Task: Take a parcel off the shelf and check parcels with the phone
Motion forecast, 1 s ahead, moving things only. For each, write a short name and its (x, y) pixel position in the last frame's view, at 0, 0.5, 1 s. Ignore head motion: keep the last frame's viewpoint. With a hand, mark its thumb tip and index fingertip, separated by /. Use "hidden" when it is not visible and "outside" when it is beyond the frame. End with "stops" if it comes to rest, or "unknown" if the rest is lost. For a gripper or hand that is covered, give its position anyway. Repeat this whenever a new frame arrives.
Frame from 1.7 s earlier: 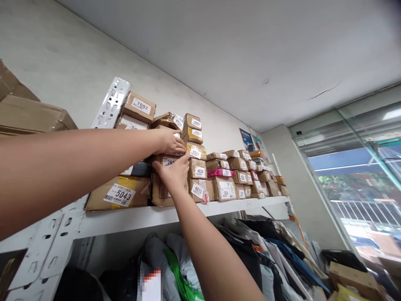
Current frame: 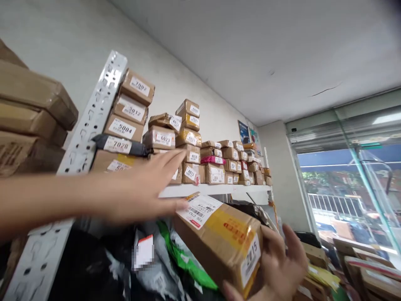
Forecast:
brown cardboard parcel with yellow tape: (216, 238) outside outside
right hand: (231, 258)/(265, 224) (147, 259)/(155, 242) (137, 241)/(140, 243)

